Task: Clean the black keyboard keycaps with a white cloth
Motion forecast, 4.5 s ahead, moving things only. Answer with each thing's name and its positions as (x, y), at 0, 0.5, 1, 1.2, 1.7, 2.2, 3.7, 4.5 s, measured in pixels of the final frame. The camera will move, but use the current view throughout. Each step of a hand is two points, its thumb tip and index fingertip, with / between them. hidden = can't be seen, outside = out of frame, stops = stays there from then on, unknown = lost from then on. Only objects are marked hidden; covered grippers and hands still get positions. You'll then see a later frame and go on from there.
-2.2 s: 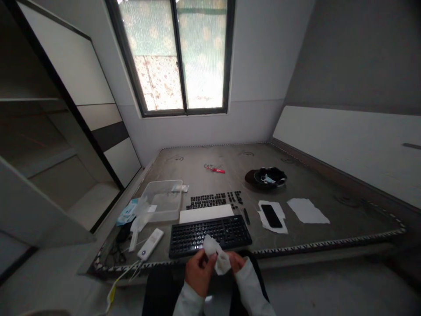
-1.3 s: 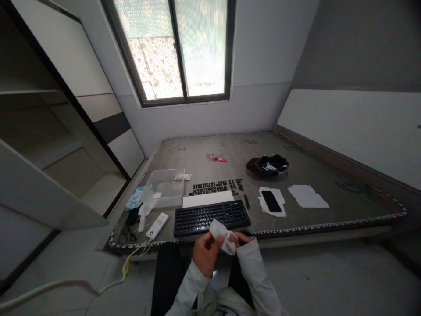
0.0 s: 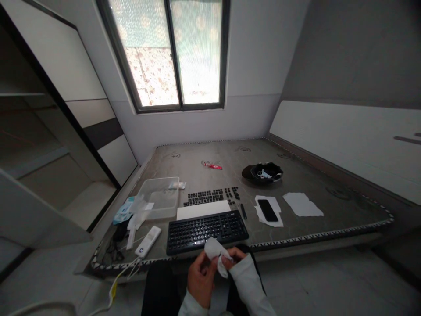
white cloth: (218, 254) (218, 252) (217, 255) (217, 255) (217, 255) (217, 256) (214, 261) (214, 262)
left hand: (219, 258)/(217, 250) (217, 257)/(219, 258) (218, 258)/(220, 257) (218, 260)/(219, 254) (218, 260)/(217, 253) (218, 259)/(218, 256) (221, 267)/(216, 256) (219, 267)/(217, 258)
right hand: (221, 256)/(223, 262) (221, 256)/(226, 262) (221, 258)/(225, 263) (220, 258)/(224, 264) (219, 260)/(214, 259) (219, 258)/(214, 259) (218, 261)/(217, 259) (216, 261)/(215, 267)

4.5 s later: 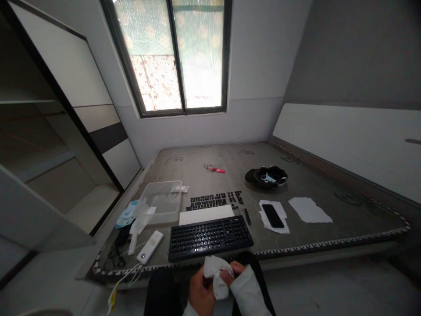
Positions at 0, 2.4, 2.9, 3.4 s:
left hand: (223, 277)/(221, 267) (219, 270)/(219, 268) stops

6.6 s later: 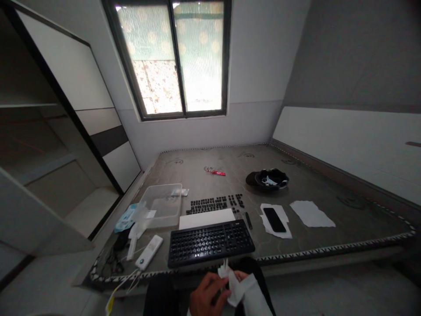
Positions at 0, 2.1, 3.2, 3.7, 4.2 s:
white cloth: (231, 284) (219, 280) (223, 288) (222, 286) (224, 292)
left hand: (229, 295)/(228, 282) (220, 286)/(220, 281) stops
right hand: (230, 279)/(229, 285) (224, 286)/(216, 278) (223, 279)/(222, 283) (223, 278)/(220, 283) unknown

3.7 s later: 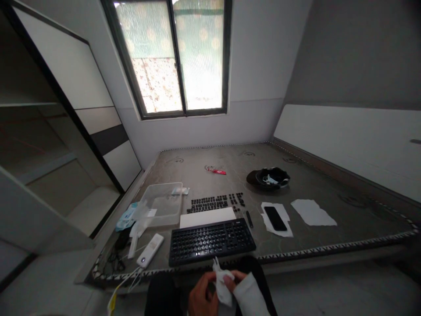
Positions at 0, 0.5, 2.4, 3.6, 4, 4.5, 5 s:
white cloth: (223, 284) (225, 291) (225, 296) (235, 311) (237, 309) (236, 306) (233, 292)
small black keycap: hidden hidden hidden (215, 272) (224, 276) (226, 279) (227, 270)
left hand: (221, 285)/(219, 280) (221, 284)/(220, 280) (227, 289)/(227, 282) (216, 276)/(212, 267) (221, 280)/(222, 274) (226, 282)/(224, 281) (225, 274)/(226, 273)

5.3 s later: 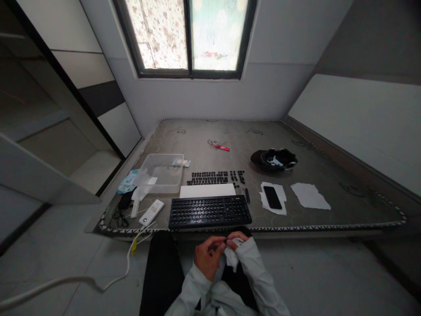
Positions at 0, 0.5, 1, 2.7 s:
white cloth: (231, 255) (227, 256) (227, 256) (208, 252)
left hand: (224, 242)/(224, 240) (223, 244)/(221, 240) (230, 254)/(225, 243) (207, 251)/(202, 260)
right hand: (226, 240)/(228, 240) (224, 241)/(223, 238) (226, 241)/(226, 239) (243, 203)/(243, 205)

